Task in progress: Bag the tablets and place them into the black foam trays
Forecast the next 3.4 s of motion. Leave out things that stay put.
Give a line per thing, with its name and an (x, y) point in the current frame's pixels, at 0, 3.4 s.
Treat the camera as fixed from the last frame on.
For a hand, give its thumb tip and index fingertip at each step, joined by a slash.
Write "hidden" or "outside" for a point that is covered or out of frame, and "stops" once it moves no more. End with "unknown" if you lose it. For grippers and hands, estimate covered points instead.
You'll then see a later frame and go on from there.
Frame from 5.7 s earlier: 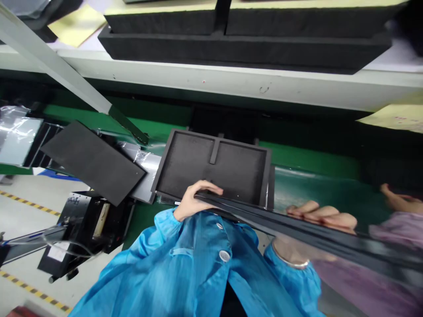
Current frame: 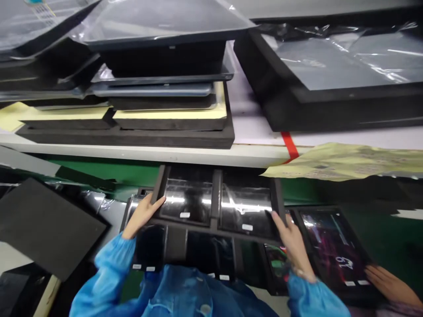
gray triple-camera tablet: (147, 242) (141, 269)
gray triple-camera tablet: (209, 255) (220, 289)
left hand: (166, 195)/(164, 195) (115, 286)/(107, 243)

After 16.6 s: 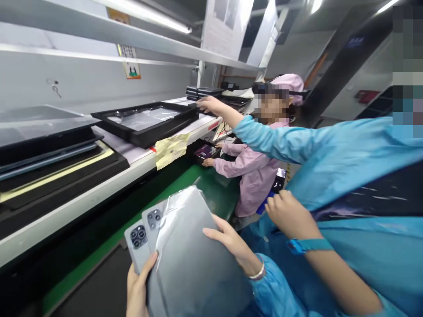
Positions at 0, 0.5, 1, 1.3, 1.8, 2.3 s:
gray triple-camera tablet: (140, 255) (134, 265) (130, 273) (127, 278) stops
gray triple-camera tablet: (192, 260) (172, 260) (161, 261) (150, 262) (143, 264) (150, 269)
clear plastic bag: (195, 260) (175, 260) (163, 261) (153, 259) (145, 262) (153, 266)

